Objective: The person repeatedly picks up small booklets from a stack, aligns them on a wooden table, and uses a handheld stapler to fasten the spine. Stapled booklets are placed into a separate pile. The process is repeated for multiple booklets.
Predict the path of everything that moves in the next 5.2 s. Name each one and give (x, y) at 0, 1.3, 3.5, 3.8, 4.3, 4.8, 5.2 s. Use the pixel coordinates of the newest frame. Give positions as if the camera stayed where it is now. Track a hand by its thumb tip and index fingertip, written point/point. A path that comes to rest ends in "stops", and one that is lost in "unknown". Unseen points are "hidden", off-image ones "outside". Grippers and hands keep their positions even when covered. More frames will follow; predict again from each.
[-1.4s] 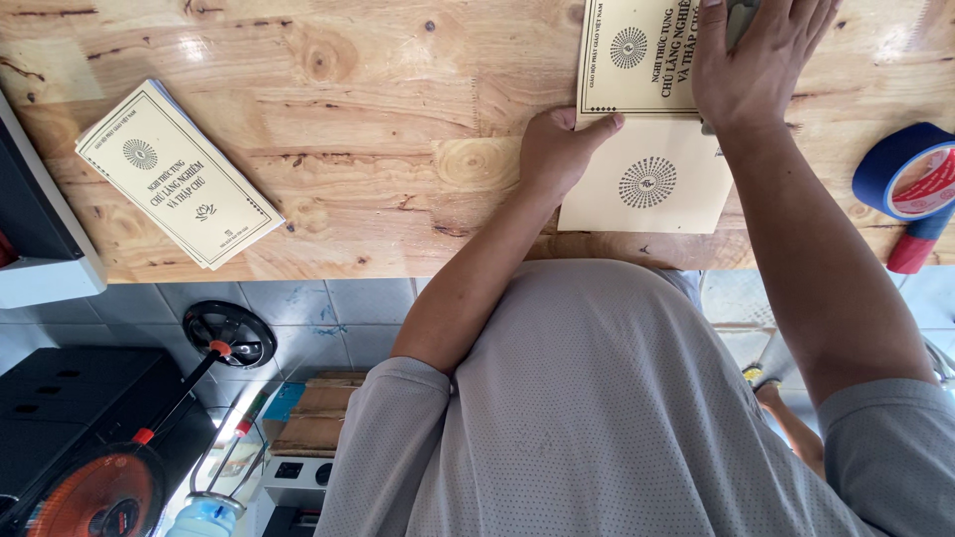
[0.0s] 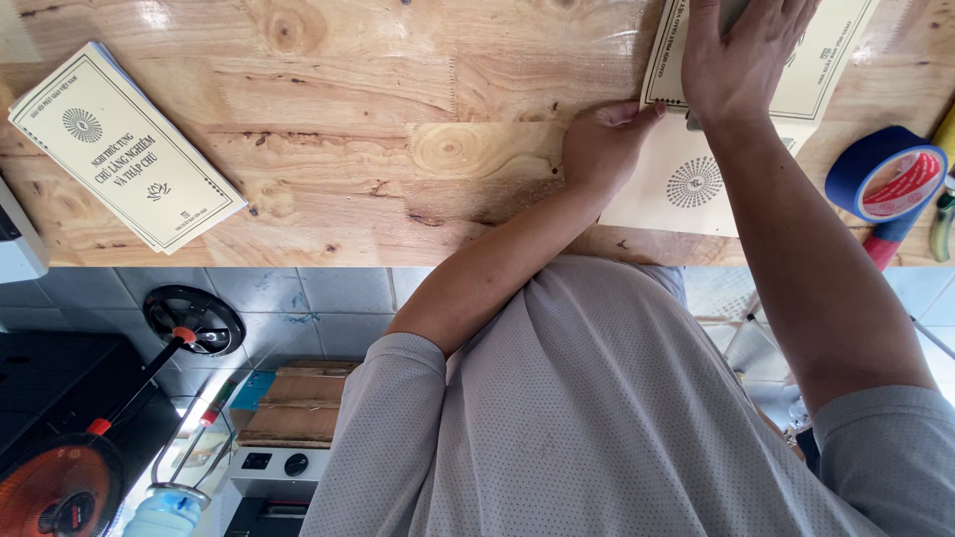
cream booklet: (125, 146) (125, 146) (118, 118) (118, 121) (255, 115) (471, 148) (481, 150)
long gray stapler: hidden (722, 20) (765, 62) stops
left hand: (661, 107)/(658, 112) (665, 108)/(660, 113) (147, 165)/(96, 188) (187, 161)/(119, 197) (286, 151)/(284, 146) (414, 191)/(374, 166) (428, 194)/(386, 169)

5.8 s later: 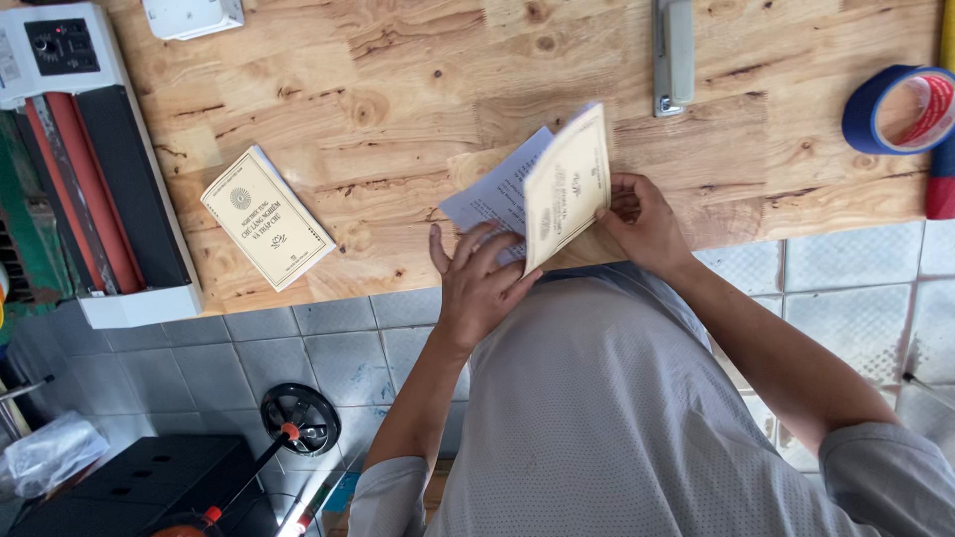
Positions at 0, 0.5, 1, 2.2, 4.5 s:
cream booklet: (555, 191) (576, 160) (599, 184) (638, 144) (640, 117)
long gray stapler: (673, 37) (673, 37) (673, 37) (673, 37) (656, 13)
left hand: (539, 274)/(527, 270) (520, 245)/(522, 234) (547, 245)/(547, 230) (598, 152)/(601, 158) (615, 124)/(613, 133)
right hand: (599, 211)/(610, 185) (652, 184)/(656, 171) (649, 236)/(658, 178) (686, 149)/(702, 134) (659, 20)/outside

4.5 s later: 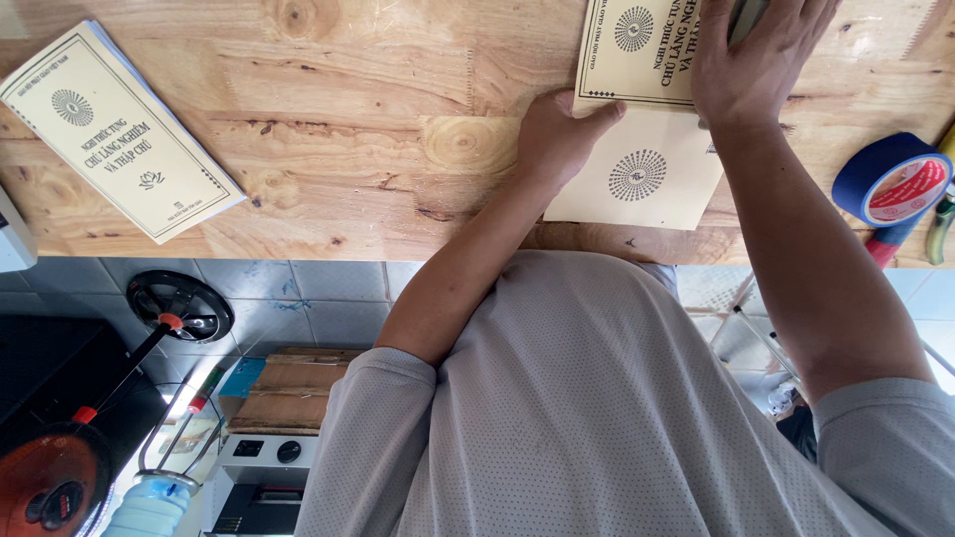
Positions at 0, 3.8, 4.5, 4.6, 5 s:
cream booklet: (649, 104) (719, 113) outside hidden hidden
long gray stapler: (739, 22) (777, 105) stops
left hand: (621, 107)/(612, 109) (667, 103)/(654, 109) (426, 132)/(424, 119) (163, 130)/(163, 112) (160, 154)/(95, 181)
right hand: outside (836, 64)/(881, 37) outside outside unknown

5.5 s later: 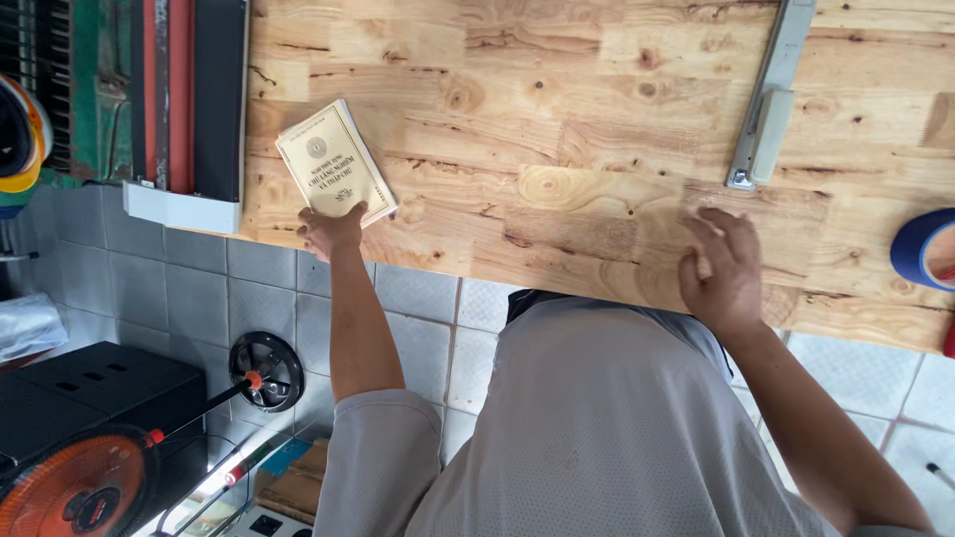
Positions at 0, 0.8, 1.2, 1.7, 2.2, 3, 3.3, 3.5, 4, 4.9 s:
cream booklet: (334, 167) (577, 207) (594, 208) (629, 228) (652, 228) (713, 269) (714, 261) (713, 247) (714, 238) (704, 206)
left hand: (365, 206)/(309, 210) (531, 260)/(496, 232) (551, 264)/(523, 246) (600, 311)/(597, 287) (589, 303)/(594, 285) (645, 295)/(642, 286) (662, 293)/(652, 283) (663, 278)/(652, 270) (670, 249)/(663, 248) (655, 204)/(653, 210)
right hand: (694, 250)/(691, 219) (653, 257)/(662, 232) (644, 256)/(665, 232) (658, 259)/(679, 228) (714, 295)/(725, 255) (758, 331)/(801, 288) (754, 323)/(757, 298) (752, 307)/(753, 286) (763, 277)/(759, 263) (750, 223)/(773, 213)

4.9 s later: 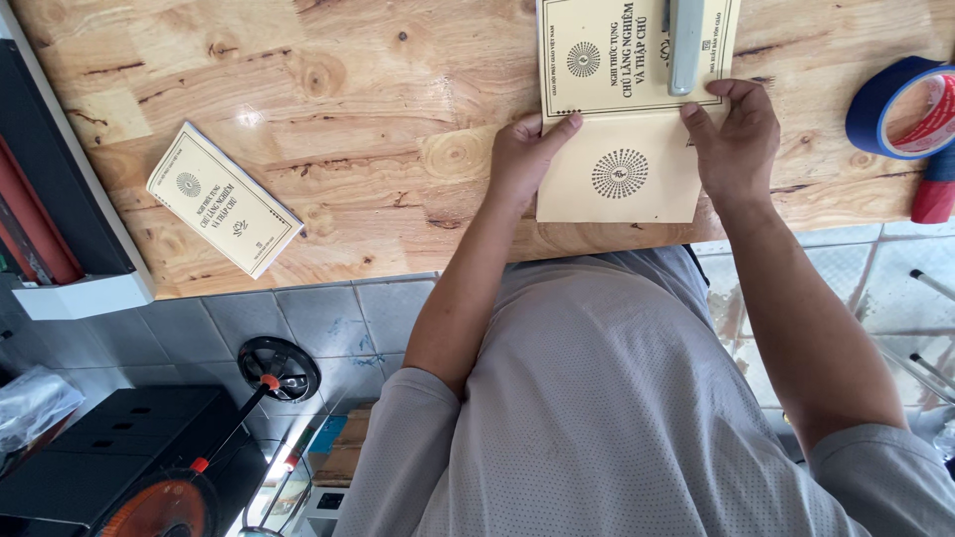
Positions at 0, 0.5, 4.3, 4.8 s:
cream booklet: (630, 107) (629, 102) (724, 82) (718, 83)
left hand: (577, 118)/(578, 122) (577, 113)/(575, 123) (662, 77)/(658, 91) (657, 82)/(654, 96)

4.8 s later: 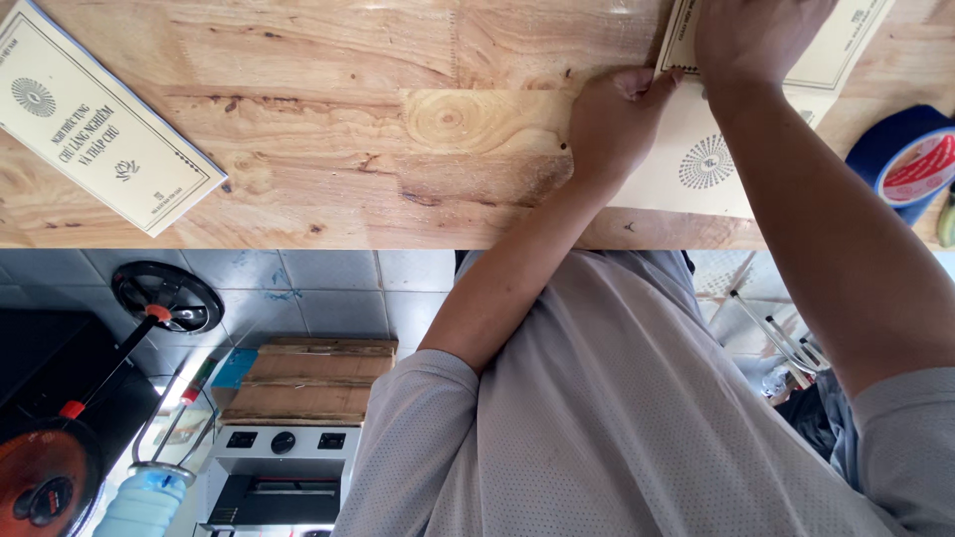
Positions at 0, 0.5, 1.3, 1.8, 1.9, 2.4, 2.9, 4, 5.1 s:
cream booklet: (739, 90) (731, 86) outside hidden hidden hidden hidden hidden hidden
cream booklet: (93, 122) (93, 122) (93, 122) (90, 98) (113, 107) (402, 102) (488, 141) (604, 160) (656, 159)
left hand: (678, 72)/(667, 84) (671, 77)/(661, 90) (377, 123)/(373, 102) (155, 143)/(106, 176) (163, 147)/(110, 185) (423, 165)/(390, 165) (413, 188)/(368, 148) (505, 194)/(513, 184) (582, 181)/(577, 168)

